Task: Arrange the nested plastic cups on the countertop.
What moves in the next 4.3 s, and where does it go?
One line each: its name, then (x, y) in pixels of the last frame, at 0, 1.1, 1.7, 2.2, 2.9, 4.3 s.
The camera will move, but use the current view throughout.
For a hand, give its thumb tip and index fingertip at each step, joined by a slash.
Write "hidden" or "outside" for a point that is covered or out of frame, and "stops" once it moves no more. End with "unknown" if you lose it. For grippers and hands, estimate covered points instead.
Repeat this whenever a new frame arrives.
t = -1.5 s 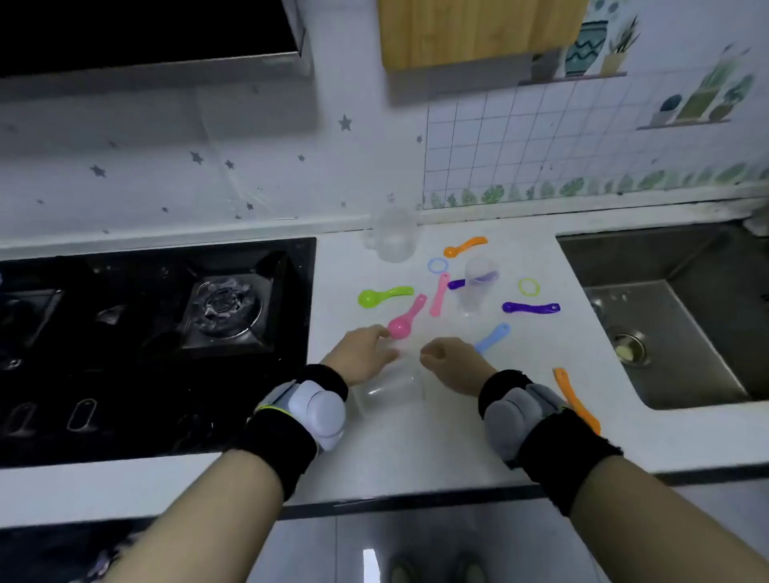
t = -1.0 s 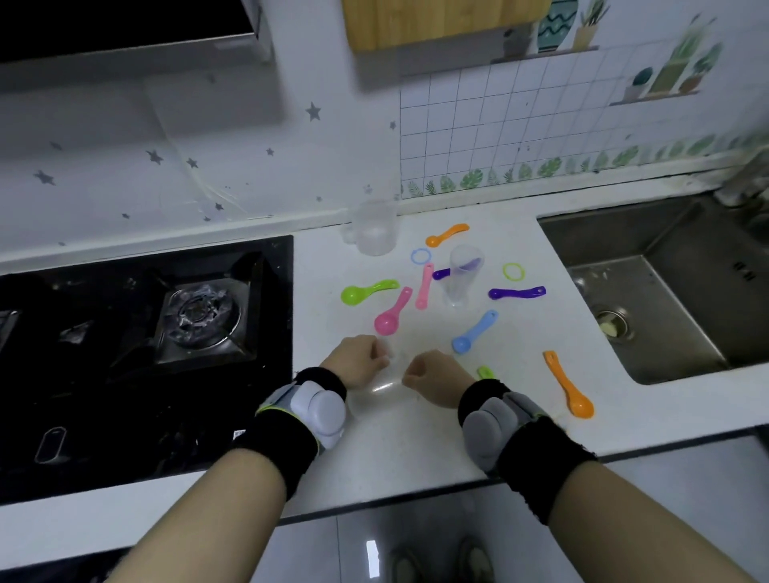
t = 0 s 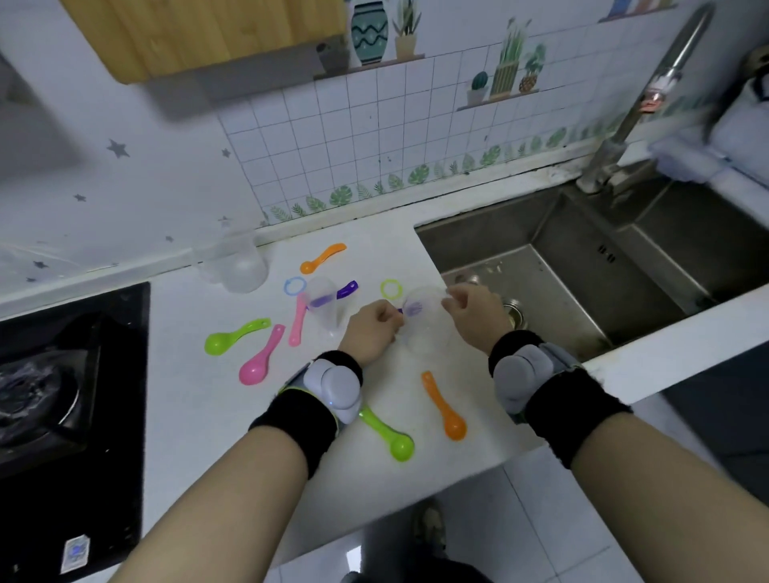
medium clear plastic cup: (427, 319) (419, 336) stops
small clear plastic cup: (322, 305) (322, 305) (324, 306) (383, 242) (449, 279) hidden
left hand: (404, 320)/(400, 327) (382, 280)/(393, 284) (300, 290)/(314, 295) (367, 228)/(369, 211) (449, 281)/(441, 265) (339, 287)/(339, 273)
right hand: (445, 299)/(445, 298) (400, 277)/(401, 258) (338, 299)/(339, 298) (370, 237)/(397, 206) (437, 295)/(460, 266) (345, 297)/(346, 256)

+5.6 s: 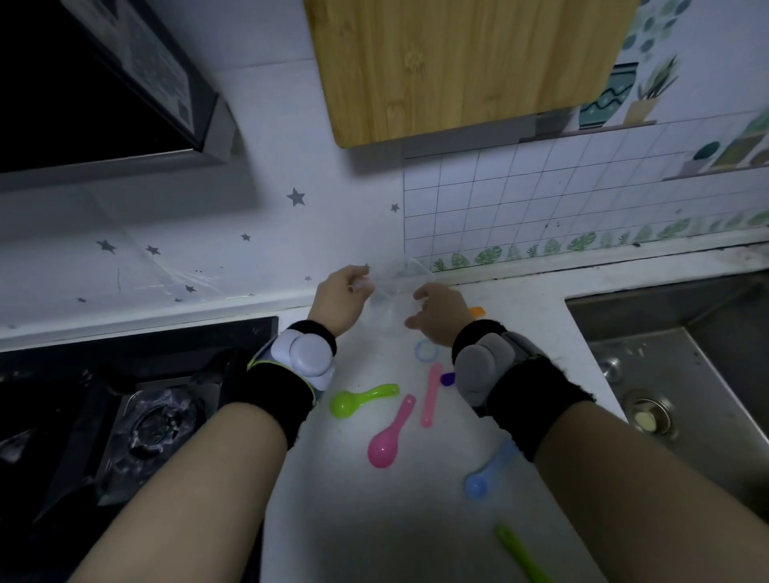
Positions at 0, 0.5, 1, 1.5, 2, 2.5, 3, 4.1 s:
medium clear plastic cup: (619, 480) (619, 480) (619, 480) (635, 473) (722, 337) (666, 363) (630, 382) (651, 441)
small clear plastic cup: hidden hidden hidden hidden (742, 299) (677, 316) (642, 346) (662, 428)
large clear measuring cup with handle: (394, 295) (478, 307) (537, 358) (527, 376) (538, 375) (577, 371) (577, 368) (604, 423)
left hand: (368, 283)/(368, 274) (461, 284)/(454, 300) (515, 340)/(507, 356) (510, 359)/(504, 377) (534, 357)/(526, 372) (555, 348)/(557, 373) (563, 341)/(567, 363) (604, 429)/(599, 433)
right hand: (405, 319)/(417, 298) (505, 322)/(515, 315) (600, 451)/(620, 377) (608, 494)/(628, 426) (704, 329)/(758, 265) (653, 353)/(675, 280) (617, 386)/(633, 307) (637, 491)/(656, 394)

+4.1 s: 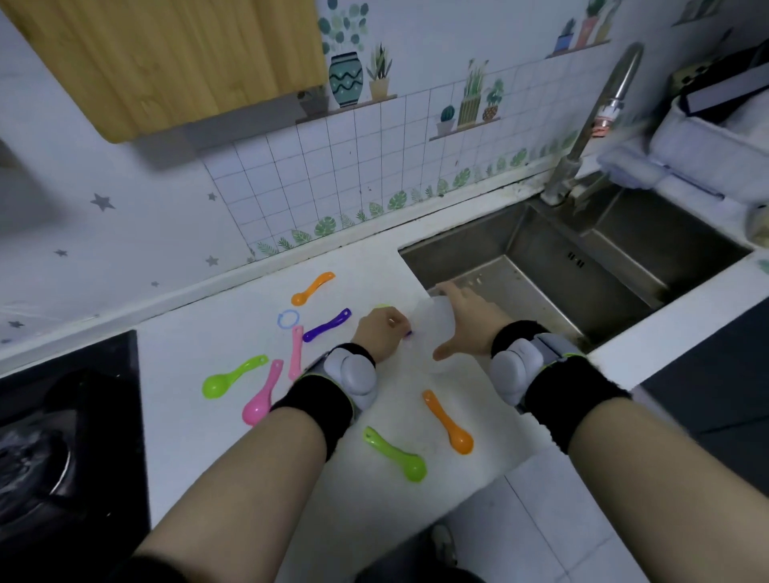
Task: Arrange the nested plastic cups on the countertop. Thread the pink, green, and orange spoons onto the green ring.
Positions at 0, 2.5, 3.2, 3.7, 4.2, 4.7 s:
medium clear plastic cup: (435, 322) hidden (442, 339) stops
large clear measuring cup with handle: (430, 331) (435, 348) stops
green plastic ring: (381, 313) (386, 312) (352, 262) (303, 247) (304, 281) (306, 329)
left hand: (407, 326)/(408, 331) (374, 303)/(373, 302) (343, 269)/(342, 262) (292, 251)/(296, 250) (289, 273)/(280, 266) (300, 321)/(302, 323)
right hand: (430, 359)/(435, 290) (394, 298)/(394, 301) (355, 258)/(358, 266) (325, 247)/(327, 248) (312, 273)/(310, 286) (315, 323)/(317, 331)

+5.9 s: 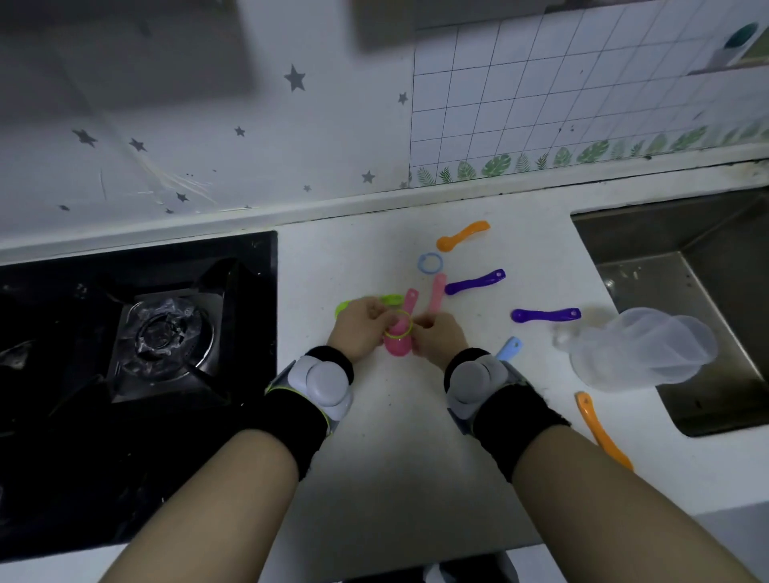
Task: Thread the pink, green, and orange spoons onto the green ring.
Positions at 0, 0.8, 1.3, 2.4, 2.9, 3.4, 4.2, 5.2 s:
green plastic ring: (398, 327) (468, 284) (496, 208) (540, 138) (577, 34) outside (403, 145) (372, 219)
pink measuring spoon: (402, 325) (477, 285) (536, 231) (560, 117) (561, 83) (533, 115) (379, 219) (357, 273)
left hand: (395, 316)/(391, 320) (457, 278)/(458, 283) (486, 190)/(490, 197) (545, 108)/(559, 113) (559, 9)/(583, 9) outside (384, 133)/(394, 140) (359, 212)/(365, 216)
right hand: (401, 326)/(401, 333) (471, 281)/(472, 254) (524, 179)/(509, 185) (586, 103)/(565, 100) (589, 77)/(577, 75) (525, 83)/(538, 57) (422, 247)/(412, 241) (393, 306)/(392, 297)

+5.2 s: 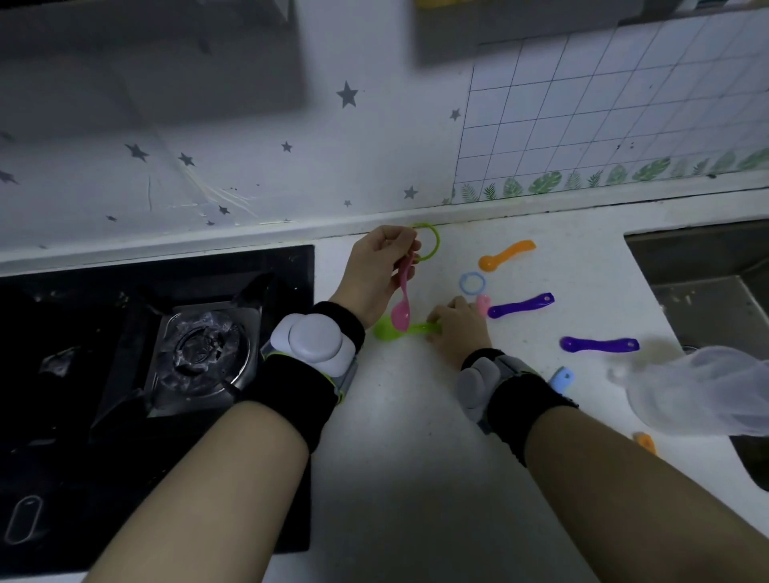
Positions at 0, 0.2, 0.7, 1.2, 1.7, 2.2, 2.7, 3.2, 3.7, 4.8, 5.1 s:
green plastic ring: (423, 242) (431, 236) (510, 181) (652, 110) (702, 98) (688, 92) (682, 76) outside outside (623, 234) (614, 325)
pink measuring spoon: (401, 296) (410, 293) (476, 257) (590, 214) (592, 203) (600, 176) (609, 147) (619, 114) (626, 124) (570, 314) (559, 386)
green measuring spoon: (404, 328) (418, 319) (527, 256) outside outside outside outside outside outside (629, 328) (603, 411)
left hand: (409, 233)/(416, 238) (417, 229)/(425, 234) (491, 172)/(504, 181) (624, 97)/(651, 104) (684, 67)/(703, 77) (678, 55)/(700, 64) (678, 42)/(707, 44) outside outside (615, 222)/(623, 222) (604, 314)/(615, 316)
right hand: (434, 328)/(431, 318) (433, 323)/(436, 314) (523, 229)/(536, 238) (721, 89)/(719, 111) (768, 61)/(725, 66) (754, 49)/(730, 53) (738, 46)/(725, 43) (655, 52)/(659, 41) (634, 54)/(695, 29) (628, 288)/(628, 300) (608, 399)/(601, 405)

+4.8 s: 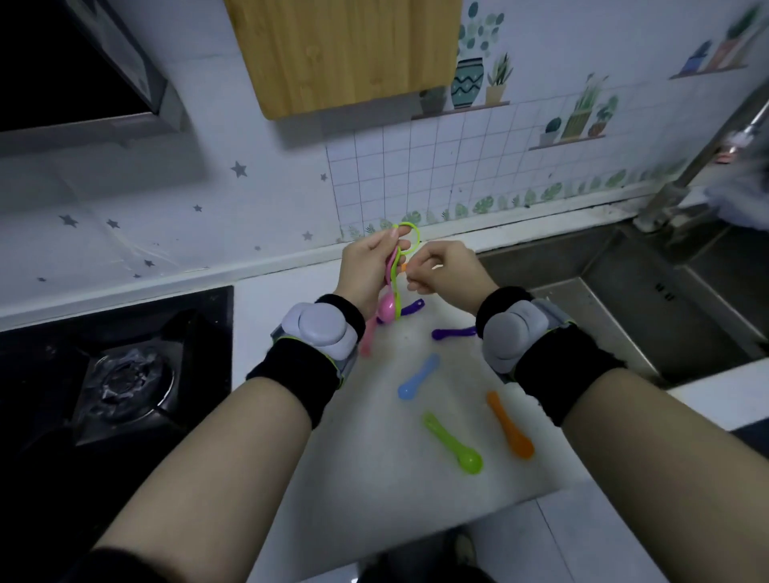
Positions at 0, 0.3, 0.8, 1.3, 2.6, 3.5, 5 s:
green plastic ring: (406, 237) (423, 298) (426, 352) (420, 357) (376, 174) (371, 162) (376, 102)
pink measuring spoon: (388, 292) (398, 347) (399, 397) (395, 402) (343, 240) hidden (377, 187)
green measuring spoon: (396, 286) (407, 345) (408, 398) (404, 403) (356, 230) hidden (388, 179)
green measuring spoon: (454, 444) (454, 444) (454, 444) (435, 437) (425, 181) (411, 121) (399, 172)
left hand: (395, 229)/(408, 230) (412, 290)/(425, 293) (415, 347)/(427, 346) (411, 349)/(422, 349) (366, 164)/(373, 166) (370, 144)/(373, 147) (357, 93)/(374, 106)
right hand: (416, 270)/(413, 276) (434, 352)/(428, 356) (429, 420)/(439, 410) (428, 423)/(441, 417) (408, 179)/(394, 160) (429, 110)/(389, 132) (381, 151)/(384, 145)

